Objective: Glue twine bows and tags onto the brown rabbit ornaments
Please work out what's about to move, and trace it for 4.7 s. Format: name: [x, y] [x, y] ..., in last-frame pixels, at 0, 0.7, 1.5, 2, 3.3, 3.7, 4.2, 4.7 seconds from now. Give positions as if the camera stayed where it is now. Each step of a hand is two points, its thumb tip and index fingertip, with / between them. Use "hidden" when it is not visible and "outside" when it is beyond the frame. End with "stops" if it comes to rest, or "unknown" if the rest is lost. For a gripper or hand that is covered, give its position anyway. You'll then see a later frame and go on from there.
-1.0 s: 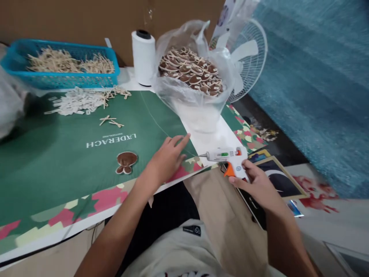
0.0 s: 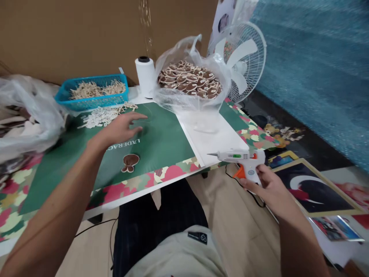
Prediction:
brown rabbit ornament: [130, 162] [130, 162] [130, 162] [130, 162] [137, 162] [138, 163] [136, 168] [139, 167]
white hot glue gun: [242, 158] [241, 162] [226, 178] [200, 144] [168, 146] [165, 148] [157, 152] [159, 153]
left hand: [144, 129]/[148, 120] [131, 129]/[142, 124] [166, 220]/[173, 218] [159, 160]/[158, 150] [118, 173]/[134, 171] [142, 176]/[140, 166] [147, 181]/[144, 172] [148, 182]/[145, 173]
right hand: [238, 178]/[246, 173] [234, 177]/[232, 171] [220, 192]/[217, 184] [194, 153]/[195, 152] [170, 157]/[172, 159] [167, 157]/[170, 161] [155, 162]/[159, 161] [158, 163]/[160, 161]

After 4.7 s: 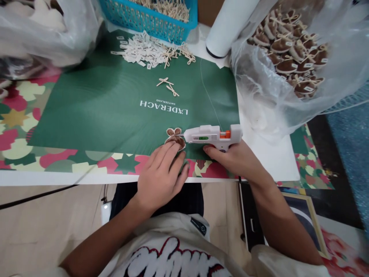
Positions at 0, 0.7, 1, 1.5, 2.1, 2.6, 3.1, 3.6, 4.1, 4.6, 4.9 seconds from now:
brown rabbit ornament: [176, 140] [177, 140] [178, 140] [178, 140] [178, 140] [179, 140] [178, 139] [178, 139] [177, 138] [164, 133] [164, 133]
white hot glue gun: [214, 136] [224, 138] [222, 150] [221, 152] [223, 150] [224, 153] [221, 152] [222, 152] [233, 152] [251, 127] [253, 124]
left hand: [185, 164]/[186, 153] [184, 164]/[186, 154] [184, 164]/[185, 156] [185, 164]/[183, 157] [185, 164]/[184, 158] [186, 164]/[185, 158] [186, 164]/[187, 157] [186, 163]/[187, 158] [185, 163]/[184, 157] [175, 161]/[173, 150] [174, 159]/[172, 150]
right hand: [203, 147]/[203, 144] [210, 149]/[212, 150] [209, 160]/[207, 158] [213, 163]/[213, 166] [220, 165]/[224, 173] [213, 164]/[208, 155] [211, 160]/[213, 164] [215, 162]/[224, 170] [218, 162]/[217, 164] [249, 127]/[258, 144] [254, 109]/[248, 121]

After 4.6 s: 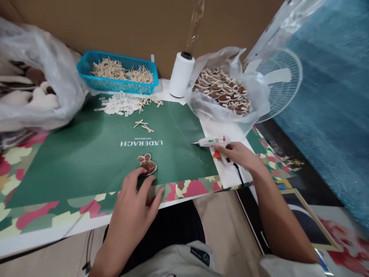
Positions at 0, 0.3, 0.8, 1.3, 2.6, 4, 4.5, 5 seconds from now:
brown rabbit ornament: [148, 165] [148, 165] [148, 167] [150, 167] [153, 166] [146, 166] [115, 168] [120, 170]
twine bow: [140, 123] [140, 123] [136, 128] [144, 161] [149, 161] [144, 161] [112, 162] [116, 164]
left hand: [161, 188]/[157, 178] [159, 186]/[157, 178] [157, 187]/[153, 182] [161, 185]/[158, 179] [147, 170]/[149, 163] [147, 171]/[139, 151] [119, 171]/[107, 155] [126, 173]/[113, 157]
right hand: [215, 145]/[227, 156] [206, 135]/[209, 142] [136, 128]/[138, 129] [147, 160]/[147, 162] [154, 161]/[150, 166] [167, 139]/[160, 133] [127, 115]/[125, 119] [128, 159]/[131, 161]

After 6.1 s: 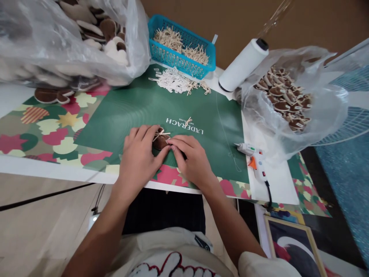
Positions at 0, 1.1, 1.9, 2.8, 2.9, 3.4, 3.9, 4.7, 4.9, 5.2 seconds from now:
twine bow: [161, 134] [167, 136] stops
small white tag: [168, 142] [166, 148] stops
left hand: [168, 144]/[162, 130] [166, 150]/[166, 127] stops
right hand: [175, 147]/[164, 143] [183, 144]/[177, 146] [178, 141]/[177, 150] [172, 143]/[170, 148] [175, 143]/[173, 148] [184, 135]/[178, 137] [173, 132]/[164, 135] [181, 127]/[177, 133] [178, 131]/[174, 136] [175, 136]/[170, 138]

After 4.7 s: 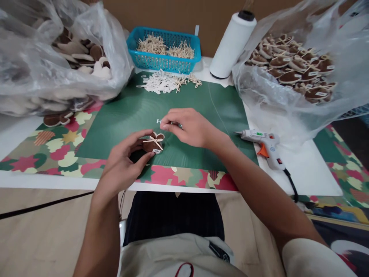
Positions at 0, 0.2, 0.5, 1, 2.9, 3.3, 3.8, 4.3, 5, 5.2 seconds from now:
brown rabbit ornament: [152, 144] [153, 143] [152, 144] [152, 143] [153, 143] [153, 144] [147, 139] [150, 140] [155, 149] [150, 149]
twine bow: [155, 140] [155, 140] [154, 140] [155, 139] [155, 137] [157, 138] [147, 131] [148, 132] [155, 140] [150, 140]
small white tag: [156, 151] [157, 151] [157, 151] [157, 150] [157, 149] [158, 150] [151, 145] [152, 145] [159, 156] [154, 156]
left hand: [158, 151]/[154, 133] [158, 151]/[154, 133] [157, 151]/[153, 133] [158, 152]/[154, 133] [157, 150]/[154, 130] [156, 151]/[149, 133] [147, 147]/[138, 135] [148, 148]/[140, 137] [152, 157]/[145, 144] [149, 157]/[141, 144]
right hand: [166, 126]/[164, 133] [163, 131]/[161, 136] [161, 136]/[157, 139] [163, 123]/[176, 134] [277, 253]/[273, 273] [172, 149]/[164, 136] [158, 151]/[152, 145] [170, 157]/[166, 166] [171, 150]/[170, 160] [176, 148]/[176, 158]

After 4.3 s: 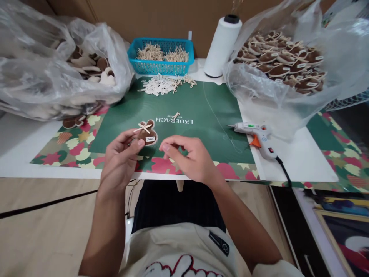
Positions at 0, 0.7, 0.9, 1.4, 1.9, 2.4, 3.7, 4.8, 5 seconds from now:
brown rabbit ornament: [148, 134] [152, 141] [148, 141] [150, 143] [154, 146] [158, 153] [161, 148] [154, 136] [155, 135]
twine bow: [146, 127] [152, 134] [147, 134] [149, 136] [155, 137] [161, 144] [164, 140] [154, 130] [154, 130]
small white tag: [150, 138] [156, 147] [151, 147] [153, 149] [155, 151] [158, 157] [164, 153] [158, 138] [158, 138]
left hand: [146, 141]/[140, 132] [150, 148]/[143, 137] [147, 147]/[141, 137] [147, 149]/[142, 138] [150, 150]/[149, 139] [154, 154]/[156, 145] [159, 151]/[155, 142] [156, 141]/[149, 129] [180, 156]/[175, 138]
right hand: [163, 146]/[161, 154] [165, 141]/[165, 150] [169, 139]/[170, 148] [164, 142]/[165, 148] [165, 142]/[159, 146] [170, 143]/[171, 151] [195, 146]/[203, 169] [195, 143]/[181, 143] [197, 142]/[180, 140]

